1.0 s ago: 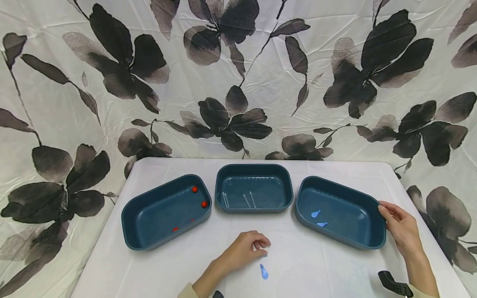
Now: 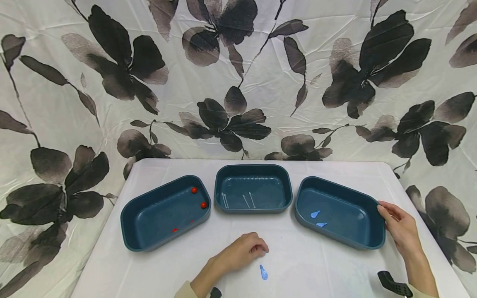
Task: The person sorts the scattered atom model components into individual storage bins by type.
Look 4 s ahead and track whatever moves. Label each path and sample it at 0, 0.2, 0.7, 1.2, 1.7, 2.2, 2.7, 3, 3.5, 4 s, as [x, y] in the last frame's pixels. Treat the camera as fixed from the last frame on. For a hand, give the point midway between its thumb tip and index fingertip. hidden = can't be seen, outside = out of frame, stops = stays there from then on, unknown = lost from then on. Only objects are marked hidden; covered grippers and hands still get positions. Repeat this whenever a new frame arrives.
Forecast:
blue teardrop-shaped orbital piece: hidden hidden [269, 239] [281, 223] [296, 212] [311, 204] [320, 203] [320, 208] [325, 211] [329, 216]
left hand: [259, 251] [259, 245] [265, 232] [278, 218] [292, 208] [306, 201] [316, 199] [318, 201] [321, 206] [321, 209]

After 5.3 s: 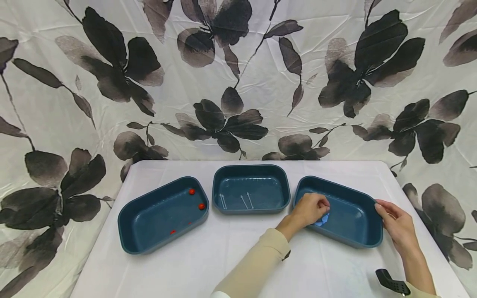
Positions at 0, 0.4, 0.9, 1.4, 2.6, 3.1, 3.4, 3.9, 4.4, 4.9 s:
blue teardrop-shaped orbital piece: [263, 274] [263, 274] [263, 274] [263, 274] [263, 274] [263, 274] [262, 274] [265, 271] [272, 255] [278, 242]
left hand: [320, 207] [318, 208] [312, 211] [298, 213] [270, 245] [262, 262] [258, 274] [259, 269] [266, 254] [273, 240]

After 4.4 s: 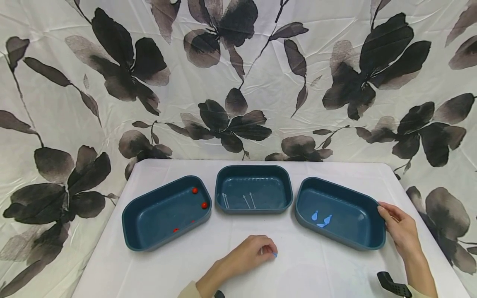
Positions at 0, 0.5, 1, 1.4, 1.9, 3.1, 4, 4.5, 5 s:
blue teardrop-shaped orbital piece: [274, 255] [281, 242] [289, 226] [299, 214] [307, 204] hidden hidden hidden hidden
left hand: [268, 254] [275, 240] [283, 225] [293, 215] [302, 204] [311, 202] [310, 207] [315, 201] [314, 199]

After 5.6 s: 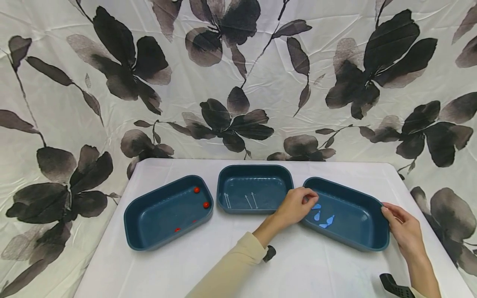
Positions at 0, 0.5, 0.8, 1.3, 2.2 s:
left hand: [310, 197] [298, 201] [289, 202] [273, 204] unknown

